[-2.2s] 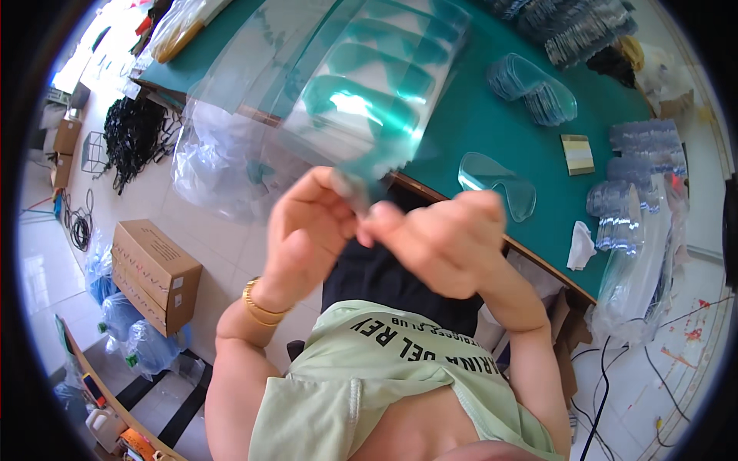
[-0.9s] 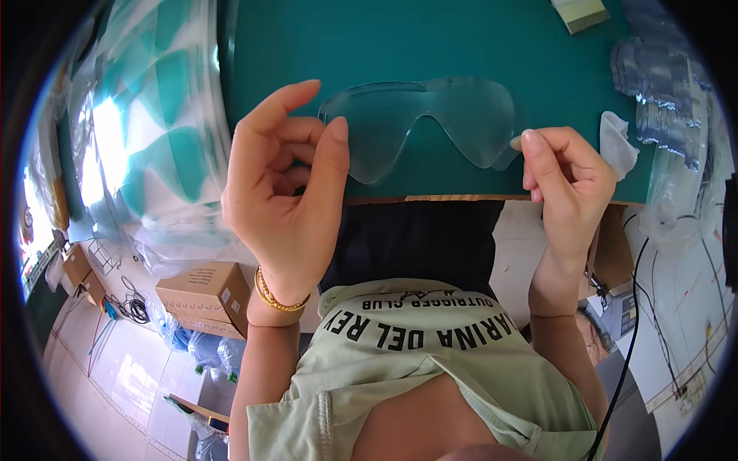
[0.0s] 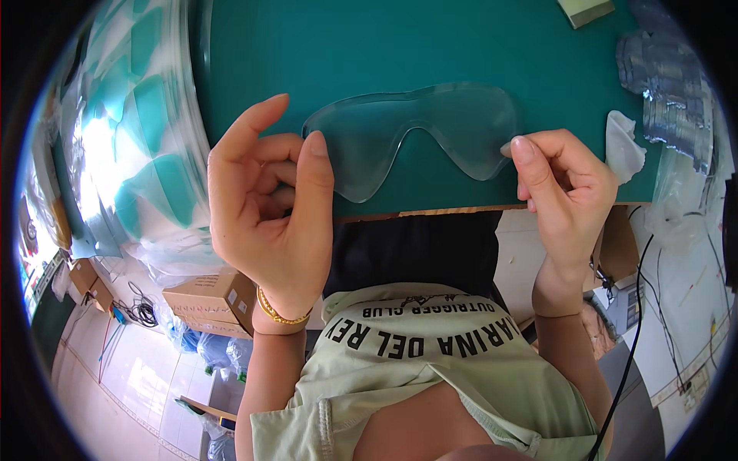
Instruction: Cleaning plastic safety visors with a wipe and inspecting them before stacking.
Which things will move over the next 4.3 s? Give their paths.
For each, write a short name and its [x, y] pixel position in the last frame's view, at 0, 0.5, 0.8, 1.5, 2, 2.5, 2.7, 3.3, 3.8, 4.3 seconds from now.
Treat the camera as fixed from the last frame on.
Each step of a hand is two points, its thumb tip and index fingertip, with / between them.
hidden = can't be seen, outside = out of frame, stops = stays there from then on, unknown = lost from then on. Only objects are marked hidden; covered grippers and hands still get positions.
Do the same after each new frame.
yellow and white squeegee card: [586, 10] [586, 10] outside [532, 101] [571, 132] [532, 105] [464, 79] [416, 70] [344, 116] [384, 73]
visor-shaped translucent film: [413, 124] [413, 126] [416, 124] [408, 114] [419, 118] [434, 160] [375, 134] [346, 142] hidden hidden
left hand: [315, 142]/[277, 106] [316, 145]/[287, 111] [321, 137]/[297, 103] [325, 135]/[303, 99] [321, 135]/[297, 95] [364, 143]/[300, 58] [322, 145]/[265, 88] [303, 155]/[265, 102] [304, 165]/[271, 110] [286, 205]/[267, 152]
right hand: [514, 140]/[514, 156] [565, 74]/[571, 93] [554, 28]/outside [527, 104]/[561, 61] [582, 134]/[599, 96] [532, 113]/[551, 71] [481, 97]/[519, 57] [440, 79]/[480, 47] [364, 141]/[402, 92] [423, 92]/[447, 58]

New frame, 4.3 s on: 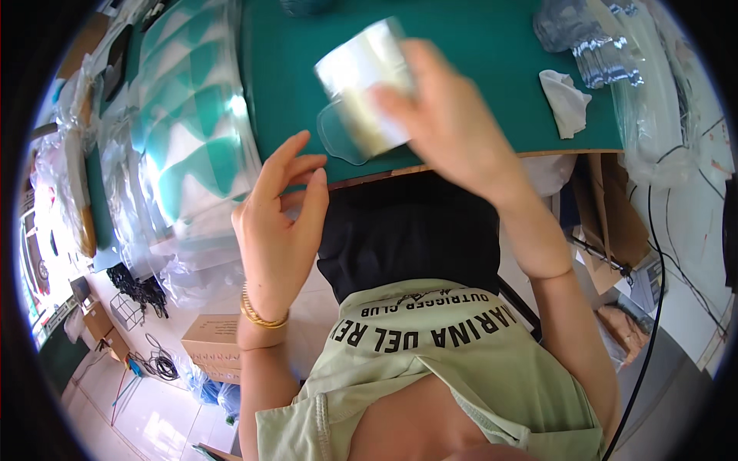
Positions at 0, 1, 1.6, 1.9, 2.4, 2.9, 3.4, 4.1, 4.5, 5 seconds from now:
yellow and white squeegee card: [368, 88] [487, 31] stops
white wiping cloth: [565, 103] [565, 103] [532, 102] [345, 114] [372, 101] [437, 126] [557, 105] [568, 94] stops
clear plastic visor: [340, 130] outside hidden hidden hidden hidden hidden hidden hidden hidden
clear plastic visor: hidden [473, 54] [388, 112] stops
visor-shaped translucent film: hidden hidden hidden hidden hidden hidden hidden [131, 51] [104, 77] [225, 108]
clear plastic backing sheet: hidden hidden hidden hidden hidden hidden [185, 129] [182, 142] [151, 159] hidden
left hand: [308, 175]/[295, 137] outside [348, 169]/[328, 94] [348, 173]/[324, 108] [349, 173]/[326, 109] [351, 167]/[322, 109] [274, 163]/[242, 119] [131, 151]/[133, 138] [122, 172]/[119, 158] [59, 204]/[73, 132]
right hand: [391, 88]/[405, 69] [534, 56]/[526, 22] [532, 87]/[530, 75] [374, 120]/[362, 107] [392, 105]/[390, 95] [446, 129]/[448, 116] [565, 93]/[565, 86] [125, 142]/[120, 124] [127, 37]/[142, 31] [81, 124]/[74, 124]

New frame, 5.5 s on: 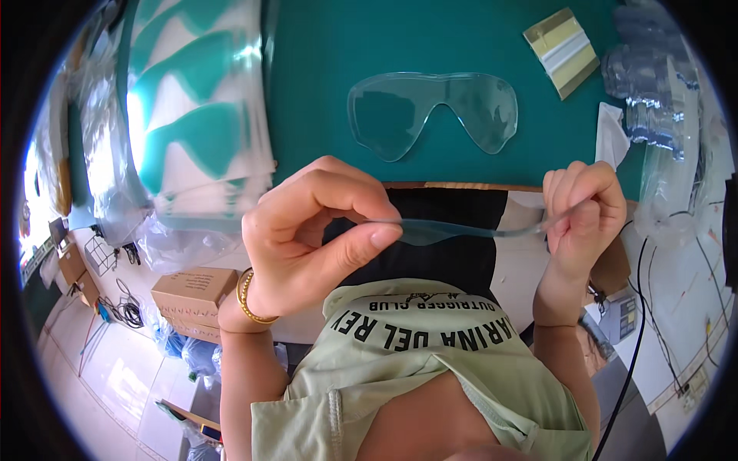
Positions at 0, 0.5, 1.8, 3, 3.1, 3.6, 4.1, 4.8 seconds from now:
yellow and white squeegee card: [562, 53] [562, 53] [562, 53] [540, 30] [540, 30] [534, 105] [529, 125] [526, 117]
visor-shaped translucent film: [473, 230] [443, 107] [439, 98] [445, 101] [446, 100] [444, 101] [444, 101] [530, 110]
left hand: [390, 237]/[384, 213] [360, 112]/[347, 73] [355, 108]/[330, 59] [358, 105]/[335, 60] [358, 104]/[334, 59] [356, 104]/[331, 56] [353, 105]/[334, 54] [462, 100]/outside
right hand: [585, 203]/[569, 193] [533, 126]/[529, 136] unknown

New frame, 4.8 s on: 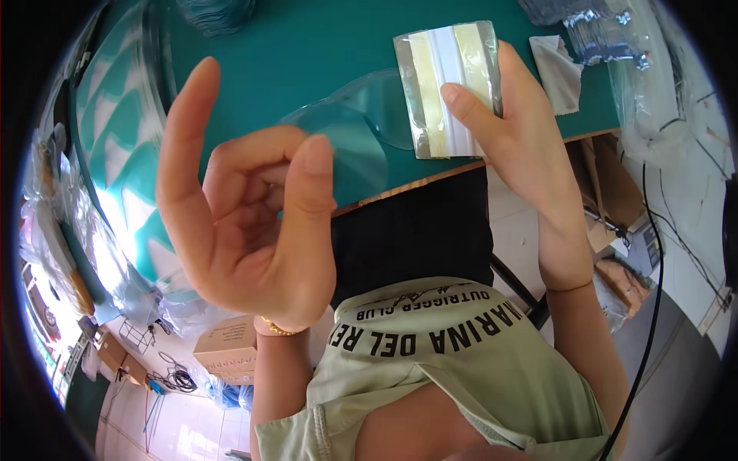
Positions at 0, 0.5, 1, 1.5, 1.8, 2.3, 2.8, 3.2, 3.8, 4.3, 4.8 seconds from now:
yellow and white squeegee card: [449, 91] [396, 73] [337, 83] [337, 87] [290, 131] [444, 23] stops
white wiping cloth: [557, 74] [557, 74] [557, 74] [557, 74] [557, 74] [557, 74] [557, 74] [557, 74] [346, 142] [306, 161] [398, 112]
clear plastic visor: [360, 108] [360, 108] [360, 108] [360, 108] [355, 114] [348, 123] outside outside hidden hidden hidden
clear plastic visor: hidden hidden hidden hidden hidden hidden [616, 5] [332, 130] [354, 123] stops
visor-shaped translucent film: [346, 133] [313, 137] [303, 152] [301, 158] hidden hidden hidden hidden hidden hidden hidden
left hand: [313, 140]/[197, 76] [264, 176]/[204, 147] [271, 182]/[217, 148] [276, 184]/[224, 146] [268, 208]/[213, 163] [327, 138]/[315, 89] outside [223, 7]/outside [313, 198]/[278, 136] stops
right hand: [448, 87]/[480, 87] [383, 64]/[414, 44] [336, 70]/[365, 47] [319, 85]/[355, 53] [304, 138]/[327, 98] [637, 12]/outside unknown

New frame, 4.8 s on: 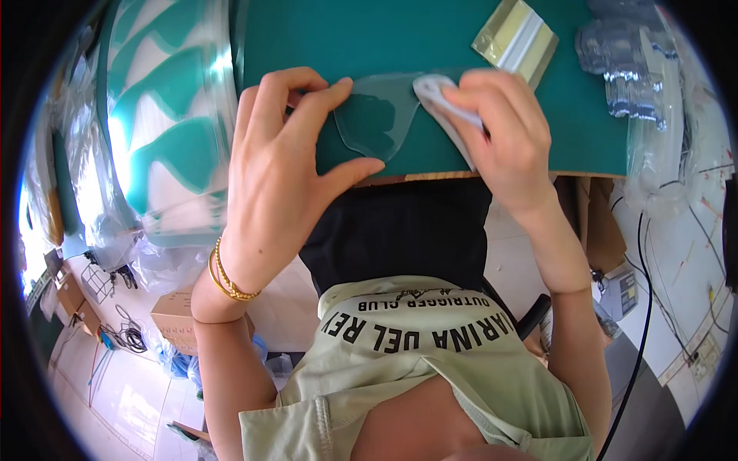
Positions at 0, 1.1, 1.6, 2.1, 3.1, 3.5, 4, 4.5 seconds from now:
white wiping cloth: [444, 106] [579, 124] stops
visor-shaped translucent film: hidden [147, 168] [147, 168] [212, 30] [471, 246] [430, 105] [420, 106] [415, 106]
left hand: [349, 164]/[342, 88] [130, 239]/[140, 229] [143, 216]/[150, 206] [146, 213]/[152, 208] [388, 271]/[368, 249] [352, 148]/[355, 125] [339, 124]/[313, 82] [340, 123]/[313, 78]
right hand: [449, 103]/[465, 96] [197, 167]/[180, 145] [166, 207]/[144, 184] [243, 4]/[250, 9] [536, 227]/[542, 168] [519, 107]/[516, 118] [502, 106]/[502, 119] [499, 106]/[501, 119]

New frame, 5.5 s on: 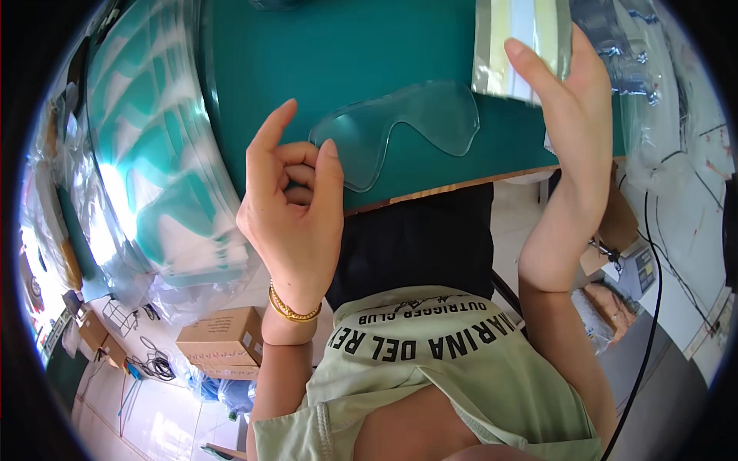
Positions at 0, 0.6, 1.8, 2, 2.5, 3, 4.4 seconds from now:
yellow and white squeegee card: [521, 44] [490, 101] [398, 79] [365, 102] [507, 45] stops
white wiping cloth: [570, 116] [570, 116] [570, 116] [570, 116] [570, 116] [570, 116] [383, 105]
clear plastic visor: [394, 121] [394, 121] [394, 121] [394, 121] [391, 118] outside hidden
clear plastic visor: hidden hidden hidden hidden hidden [620, 40] [350, 141]
visor-shaped translucent film: [394, 121] [395, 119] [352, 145] [338, 156] hidden hidden hidden
left hand: [326, 147]/[292, 109] [324, 151]/[292, 107] [313, 167]/[286, 126] [316, 170]/[289, 126] [344, 157]/[331, 100] outside [339, 192]/[305, 129]
right hand: [512, 42]/[518, 18] [499, 105]/[507, 71] [403, 87]/[407, 26] [373, 120]/[390, 75] [549, 66]/[554, 35] [645, 60]/[637, 34] [390, 107]/[380, 93]

